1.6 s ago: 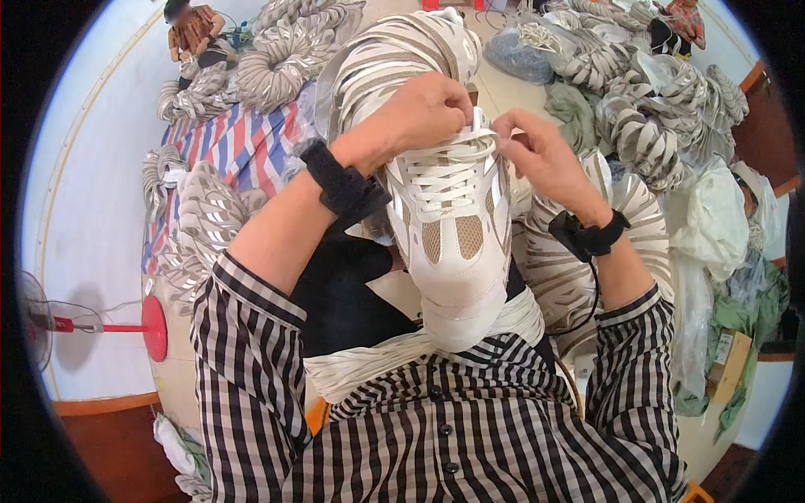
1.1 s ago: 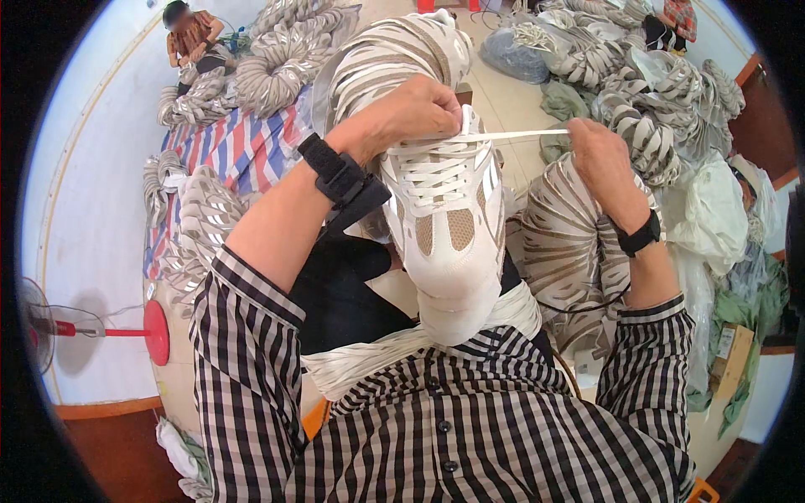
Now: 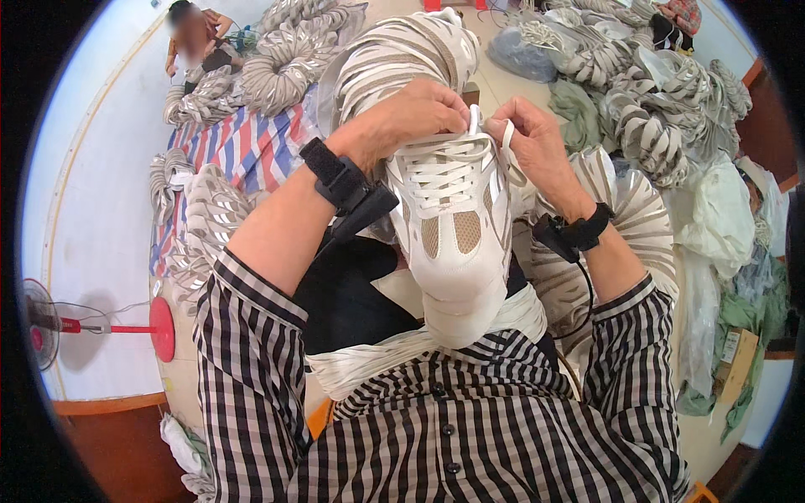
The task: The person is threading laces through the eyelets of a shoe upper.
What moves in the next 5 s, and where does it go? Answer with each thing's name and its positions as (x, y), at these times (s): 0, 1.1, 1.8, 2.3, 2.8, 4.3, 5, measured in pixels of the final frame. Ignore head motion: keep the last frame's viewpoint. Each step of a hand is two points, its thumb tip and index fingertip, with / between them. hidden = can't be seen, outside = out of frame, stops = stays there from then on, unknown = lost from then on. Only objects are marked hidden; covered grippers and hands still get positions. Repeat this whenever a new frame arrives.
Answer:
white and beige shoe upper: (449, 214) (450, 214) (457, 212) (455, 211) (462, 208) (434, 185) (449, 170)
white shoelace: (447, 165) (445, 166) (440, 162) (422, 164) (429, 151) stops
left hand: (465, 127)/(465, 131) (464, 128)/(467, 128) (315, 142)/(311, 139) (265, 177)/(262, 179) (313, 196)/(316, 162) (364, 113)/(374, 76) (358, 88)/(370, 59)
right hand: (488, 122)/(495, 129) (479, 119)/(483, 127) (504, 101)/(489, 121) (479, 119)/(481, 128) (508, 138)/(504, 141) (495, 169)/(485, 140) (481, 130)/(479, 98)

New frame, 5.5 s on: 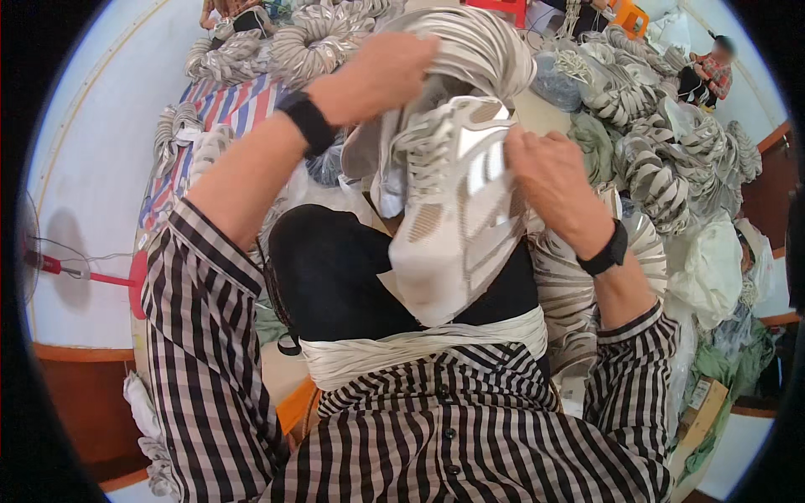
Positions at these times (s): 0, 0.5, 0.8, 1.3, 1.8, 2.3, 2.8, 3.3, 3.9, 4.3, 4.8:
nested stack of shoe uppers: (459, 53) (453, 93) (447, 87) (443, 77) (411, 71) stops
white and beige shoe upper: hidden hidden hidden hidden (451, 240) (449, 242) (434, 241) (422, 243) (451, 245) (452, 241) (460, 232)
left hand: (414, 65)/(442, 39) (435, 153)/(439, 101) (452, 180)/(464, 132) (437, 147)/(435, 142) (309, 113)/(321, 107) (389, 188)/(400, 169) (387, 163)/(397, 168) (386, 151)/(398, 152) (425, 155)/(423, 154) (429, 160)/(426, 155) (421, 201)/(416, 170)
right hand: (519, 157)/(516, 144) (480, 160)/(494, 135) (479, 162)/(496, 146) (421, 194)/(421, 172) (437, 207)/(439, 192) (428, 194)/(434, 183) (429, 191)/(448, 158) (405, 200)/(419, 165) (479, 183)/(482, 160) (493, 178)/(503, 155) (497, 175)/(503, 146)

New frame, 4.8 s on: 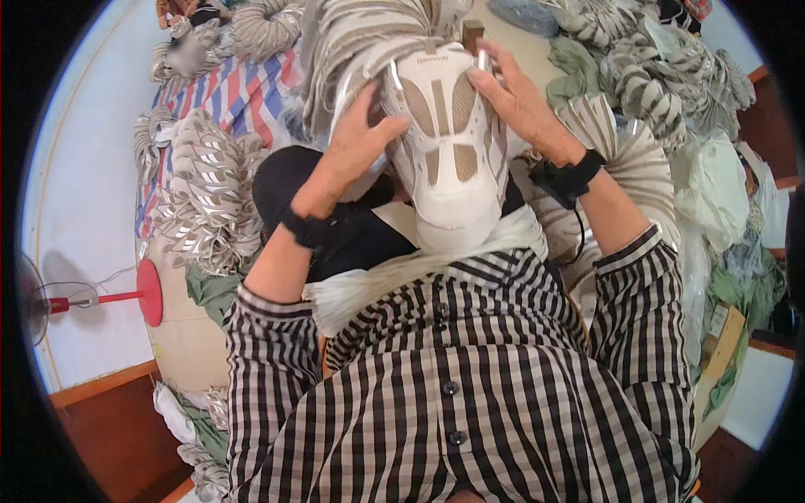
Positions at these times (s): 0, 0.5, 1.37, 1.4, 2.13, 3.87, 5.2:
white shoelace: hidden hidden hidden hidden (469, 243) outside (419, 221)
left hand: (400, 112)/(393, 87) (412, 263)/(420, 249) (422, 251)/(422, 244) (420, 249)/(421, 243) (448, 249)/(456, 231) unknown
right hand: (476, 76)/(480, 53) (520, 249)/(518, 240) (498, 246)/(500, 240) (498, 246)/(500, 240) (493, 238)/(494, 237) (685, 58)/(677, 50) (670, 59)/(661, 41)

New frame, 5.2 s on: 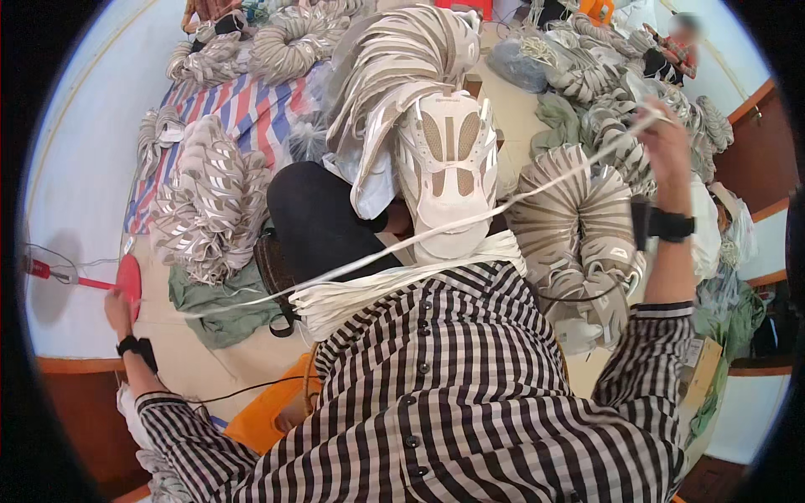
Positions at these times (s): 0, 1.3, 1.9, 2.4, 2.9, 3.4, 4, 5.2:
white and beige shoe upper: (450, 165) (450, 165) (450, 165) (450, 165) (463, 167) stops
white shoelace: (421, 236) (491, 208) (491, 211) (492, 200) (493, 196) (492, 185) (488, 180) (497, 188)
left hand: (120, 290)/(117, 289) (446, 157)/(454, 144) (457, 164)/(469, 161) (459, 166)/(467, 148) (471, 212)/(472, 193) (475, 211)/(476, 195) (475, 208)/(475, 195) (452, 160)/(451, 153)
right hand: (645, 110)/(639, 96) (494, 157)/(489, 149) (494, 161)/(495, 149) (476, 173)/(473, 161) (490, 171)/(487, 162) (501, 171)/(491, 163) (483, 165)/(483, 161) (478, 163)/(480, 164)

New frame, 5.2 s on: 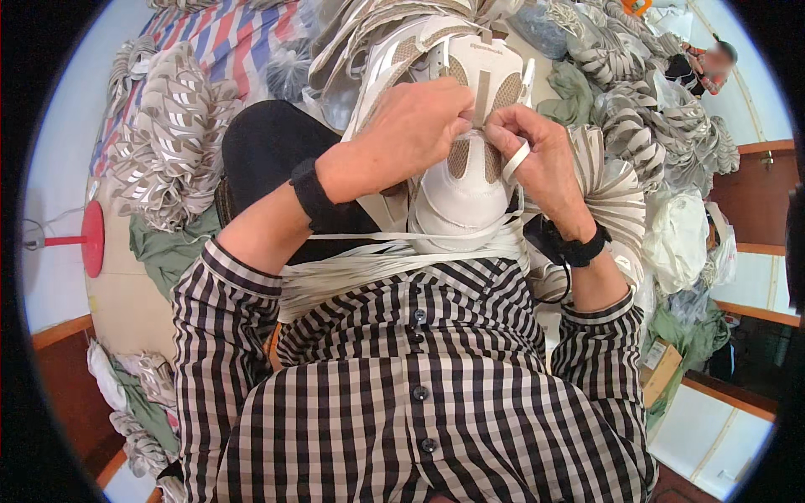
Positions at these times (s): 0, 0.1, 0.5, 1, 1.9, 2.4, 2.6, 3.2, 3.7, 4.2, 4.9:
white shoelace: (512, 167) (512, 167) (523, 162) (524, 174) (627, 181) (640, 181) (594, 147) (459, 111) (473, 123) (470, 122) (479, 123)
left hand: (460, 122)/(460, 113) (456, 124)/(458, 113) (340, 125)/(348, 115) (424, 144)/(419, 121) (437, 135)/(444, 120) (434, 132)/(435, 118) (357, 133)/(363, 121) (102, 247)/(102, 239) (365, 174)/(383, 131) (353, 160)/(362, 136) (204, 119)/(203, 107)
right hand: (493, 131)/(493, 132) (491, 129)/(492, 130) (523, 106)/(496, 123) (503, 134)/(495, 159) (767, 285)/(733, 262) (784, 285)/(764, 269) (783, 235)/(773, 210) (714, 177)/(717, 168) (523, 157)/(526, 139) (588, 158)/(589, 156) (705, 221)/(707, 209)

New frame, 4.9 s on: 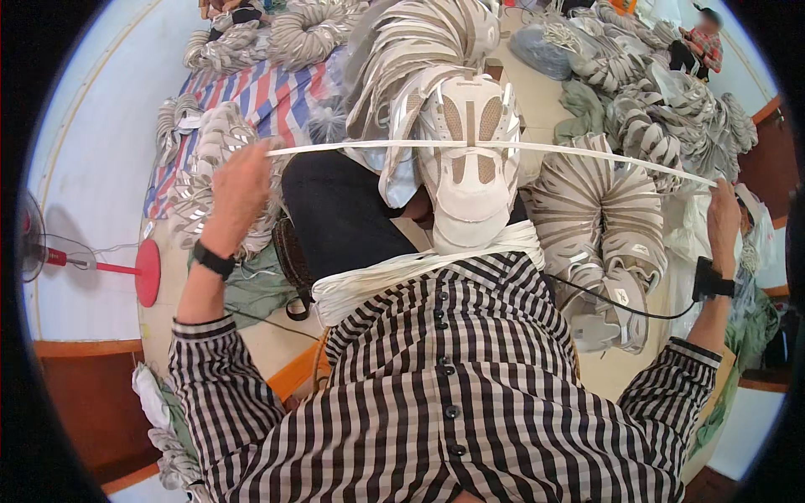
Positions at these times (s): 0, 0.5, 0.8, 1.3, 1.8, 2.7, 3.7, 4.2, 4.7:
white shoelace: (472, 143) (482, 144) (468, 148) (473, 147) (471, 149) (463, 159) stops
left hand: (261, 163)/(260, 154) (140, 266)/(140, 264) (138, 310)/(141, 314) (135, 330)/(138, 329) (131, 351)/(131, 351) (430, 138)/(434, 133) (421, 159)/(425, 153) (424, 157)/(427, 152) (432, 160)/(434, 159)
right hand: (717, 188)/(717, 176) (763, 223)/(767, 212) (779, 249)/(780, 244) (785, 283)/(784, 283) (793, 255)/(789, 255) (510, 144)/(510, 141) (506, 158)/(504, 151) (503, 158)/(491, 144) (501, 151)/(502, 146)

